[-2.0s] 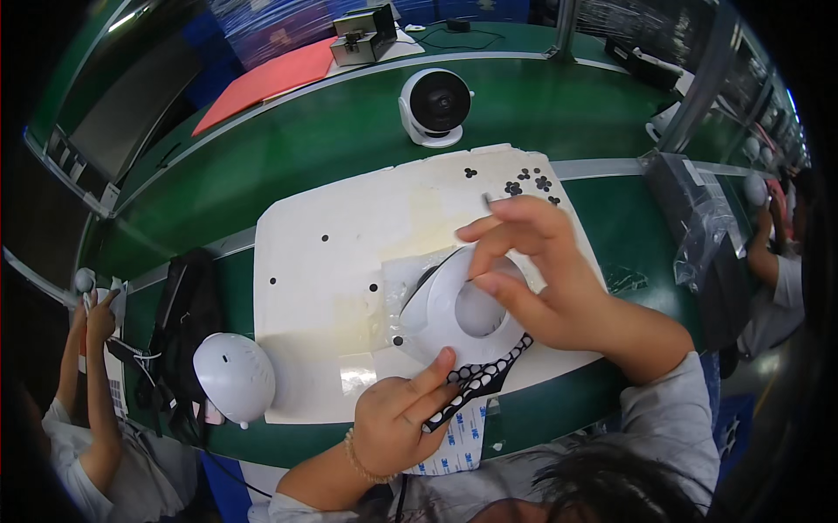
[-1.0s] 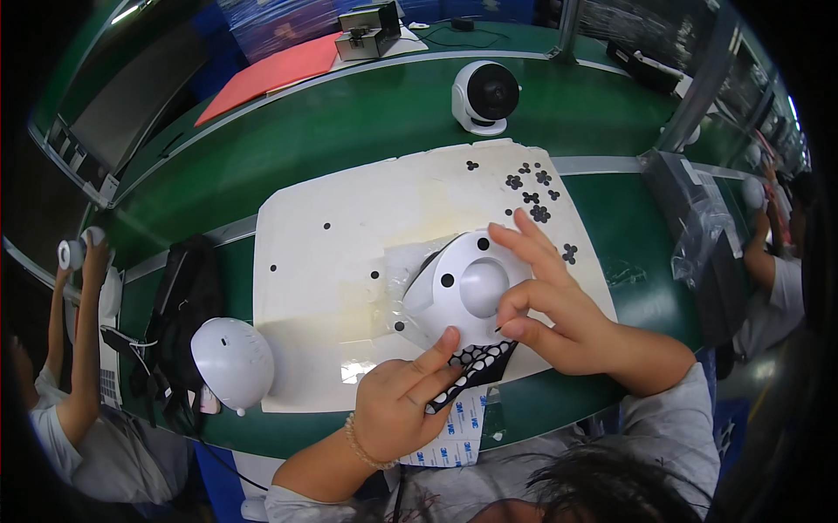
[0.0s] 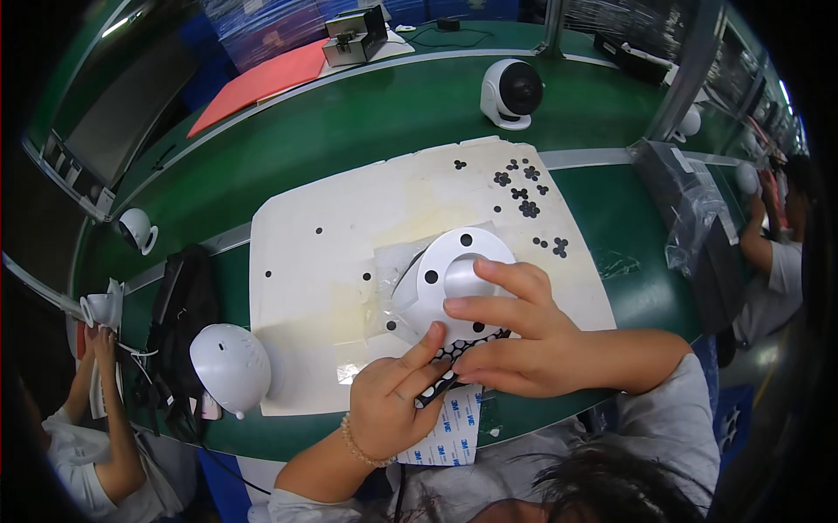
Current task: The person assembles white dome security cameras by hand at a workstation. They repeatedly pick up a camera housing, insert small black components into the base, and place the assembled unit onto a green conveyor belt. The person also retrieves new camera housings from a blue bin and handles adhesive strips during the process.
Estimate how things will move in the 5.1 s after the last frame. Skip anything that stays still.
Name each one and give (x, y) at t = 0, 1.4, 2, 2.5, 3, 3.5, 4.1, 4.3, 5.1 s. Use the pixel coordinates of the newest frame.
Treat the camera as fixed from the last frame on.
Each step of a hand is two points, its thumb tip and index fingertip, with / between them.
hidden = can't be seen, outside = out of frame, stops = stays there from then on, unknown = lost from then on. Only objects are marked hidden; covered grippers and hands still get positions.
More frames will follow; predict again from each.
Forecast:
white dome camera: (448, 285) (457, 286) (483, 84) (643, 100) stops
white dome camera: (230, 367) (230, 367) (230, 367) (230, 367) (282, 329) (444, 288) stops
black adhesive pad sheet with 3M backing: (452, 375) (469, 366) (488, 373) (490, 388) (487, 387) (450, 372) (443, 378) (443, 377) (443, 386)
left hand: (432, 383)/(443, 366) (432, 386)/(444, 366) (464, 395)/(466, 387) (476, 425)/(480, 413) (470, 422)/(498, 406) (431, 372)/(422, 358) (425, 380)/(406, 381) (425, 378)/(405, 382) (432, 391)/(432, 376)
right hand: (474, 378)/(473, 363) (524, 293)/(515, 269) (503, 133)/(497, 124) (337, 396)/(311, 382) (290, 326)/(282, 305) (495, 268)/(492, 243) (499, 351)/(494, 339) (510, 359)/(508, 346) (493, 397)/(478, 398)

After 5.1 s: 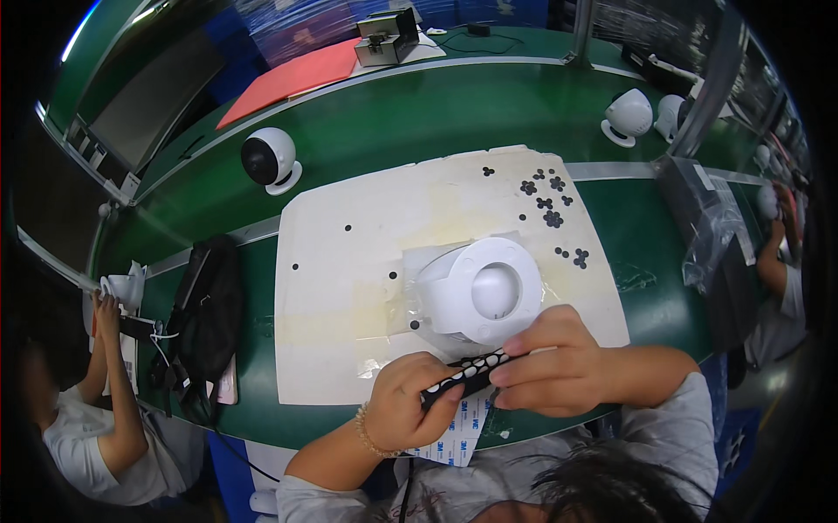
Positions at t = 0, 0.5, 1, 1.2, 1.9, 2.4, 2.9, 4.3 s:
black adhesive pad sheet with 3M backing: (467, 382) (477, 385) (475, 378) (478, 376) (499, 375) (500, 375) (504, 373) (500, 385)
left hand: (456, 387)/(457, 373) (462, 406)/(464, 392) (465, 411)/(461, 404) (459, 408)/(467, 395) (465, 399)/(462, 389) (467, 395)/(462, 385) (466, 391)/(458, 389) (473, 382)/(455, 382)
right hand: (515, 395)/(502, 394) (506, 430)/(497, 429) (489, 444)/(467, 429) (498, 442)/(480, 418) (526, 261)/(530, 191) (509, 258)/(513, 181) (492, 272)/(470, 222) (514, 356)/(503, 325)

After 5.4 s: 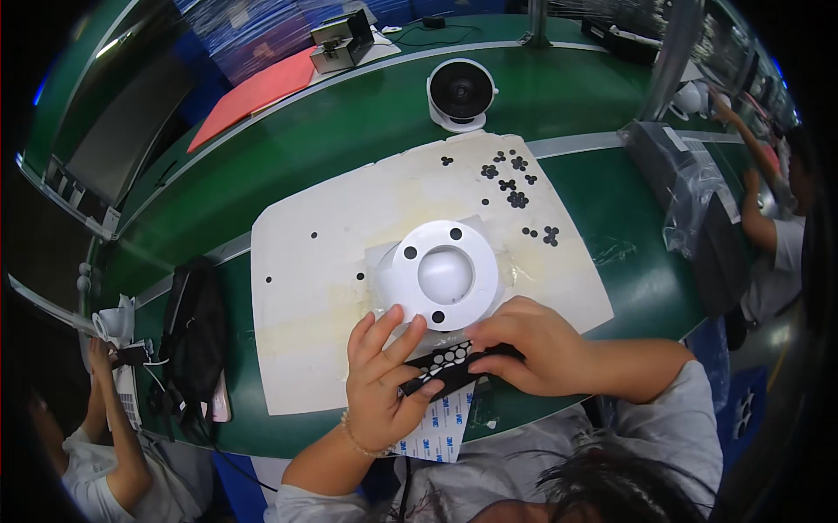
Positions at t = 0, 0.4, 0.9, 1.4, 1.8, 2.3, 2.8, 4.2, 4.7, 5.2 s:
white dome camera: (437, 276) (440, 278) (442, 281) (441, 281) (449, 236) (453, 99) (626, 87) stops
white dome camera: hidden hidden hidden hidden hidden hidden hidden (231, 420) (251, 302) (251, 302)
black adhesive pad sheet with 3M backing: (449, 373) (472, 374) (475, 374) (472, 375) (460, 376) (425, 344) (425, 327) (444, 324) (455, 317) (457, 312)
left hand: (442, 379)/(416, 382) (442, 380)/(415, 385) (442, 380)/(417, 387) (444, 379)/(417, 387) (430, 372)/(410, 370) (381, 305)/(393, 297) (356, 310)/(345, 285) (269, 444)/(200, 430) (271, 429)/(211, 418) outside
right hand: (480, 375)/(468, 344) (504, 307)/(500, 295) (493, 302)/(492, 294) (504, 309)/(505, 279) (489, 213)/(475, 218) (453, 139)/(455, 136) (471, 305)/(458, 261) (487, 271)/(481, 243) (498, 267)/(493, 231) (498, 257)/(491, 223)

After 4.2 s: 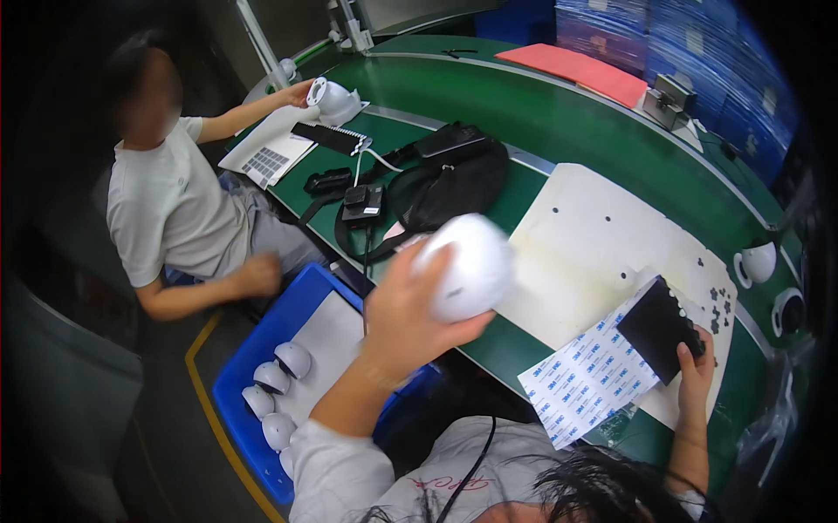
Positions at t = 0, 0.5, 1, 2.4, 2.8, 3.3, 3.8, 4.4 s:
white dome camera: (463, 268) (559, 213) stops
white dome camera: hidden hidden (323, 440) (492, 249) stops
white dome camera: hidden (293, 463) (293, 463) (304, 465) (300, 449) (680, 317) (680, 318) (703, 319)
black adhesive pad sheet with 3M backing: (626, 353) (630, 356) (631, 354) (634, 349) (624, 358) (616, 415) (633, 388) (667, 367)
left hand: (471, 315)/(442, 249) (470, 306)/(445, 250) (340, 445)/(310, 425) (316, 458)/(283, 456) (310, 448)/(279, 429) (636, 375)/(601, 243) (642, 362)/(657, 276) (645, 368)/(662, 286)
right hand: (682, 345)/(689, 327) (685, 349)/(697, 327) (688, 343)/(698, 321) (693, 337)/(701, 319) (676, 350)/(687, 323) (658, 423)/(656, 423) (670, 395)/(674, 388) (697, 369)/(700, 345)

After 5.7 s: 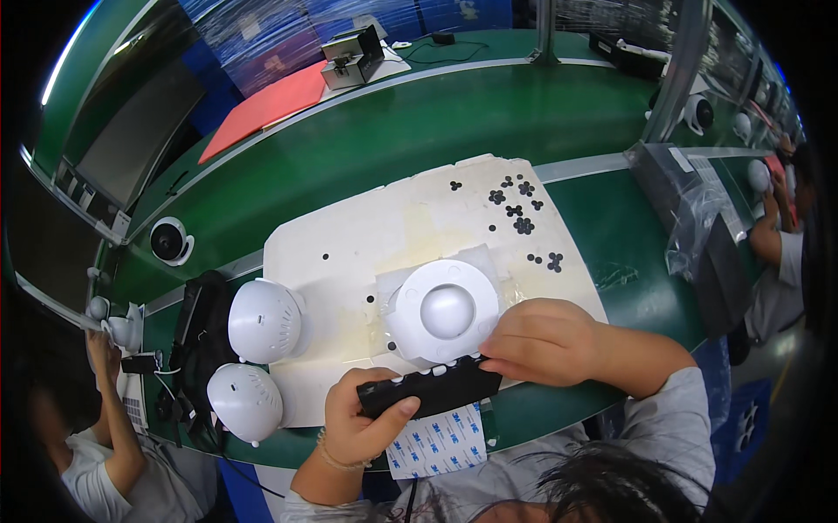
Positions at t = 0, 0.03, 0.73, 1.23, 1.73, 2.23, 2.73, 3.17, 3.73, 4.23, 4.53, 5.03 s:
white dome camera: (443, 311) (443, 311) (443, 311) (443, 311) (443, 311) (440, 313) (439, 304) (424, 310) (412, 313) (421, 312) (417, 313) (427, 310)
black adhesive pad sheet with 3M backing: (435, 396) (435, 396) (433, 395) (434, 389) (425, 401) (453, 393) stops
left hand: (410, 401)/(393, 379) (412, 401)/(396, 379) (404, 401)/(399, 385) (404, 393)/(392, 381) (413, 393)/(403, 378) (423, 411)/(423, 392) (420, 411)/(422, 392) (421, 408)/(423, 384) (421, 407)/(424, 384) (427, 399)/(421, 384) stops
right hand: (490, 364)/(488, 347) (490, 365)/(487, 347) (516, 335)/(506, 315) (510, 351)/(498, 338) (491, 382)/(475, 370) (484, 275)/(473, 195) (480, 281)/(463, 234) (449, 296)/(420, 225) (451, 303)/(411, 264) (472, 347)/(472, 344) (470, 350)/(471, 348) (479, 358)/(473, 344)

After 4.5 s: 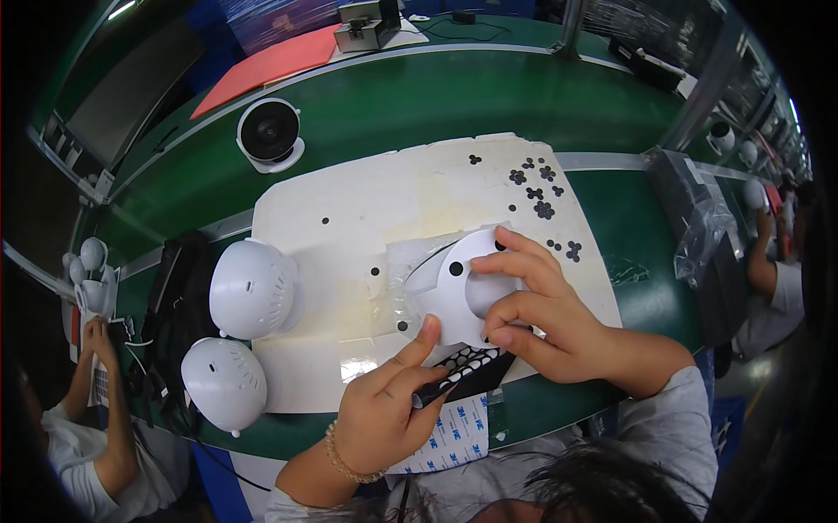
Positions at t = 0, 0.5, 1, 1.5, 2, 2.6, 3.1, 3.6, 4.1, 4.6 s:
white dome camera: (253, 288) (253, 288) (253, 288) (253, 288) (253, 288) (253, 288) (253, 288) (253, 288) (226, 282) (470, 297)
white dome camera: (465, 290) (477, 287) (478, 291) (491, 288) (490, 288) (491, 292) (506, 211) (583, 105) (596, 107) (596, 107)
black adhesive pad sheet with 3M backing: (465, 382) (466, 383) (462, 382) (475, 376) (472, 377) (469, 378) (476, 372) (493, 383) (492, 387) (498, 395)
right hand: (500, 338)/(499, 335) (504, 347)/(501, 331) (497, 384)/(497, 381) (533, 312)/(533, 304) (532, 315)/(532, 305) (522, 297)/(510, 290) (561, 204)/(539, 185) (544, 138)/(542, 135) (311, 331)/(284, 308) (517, 242)/(504, 226)

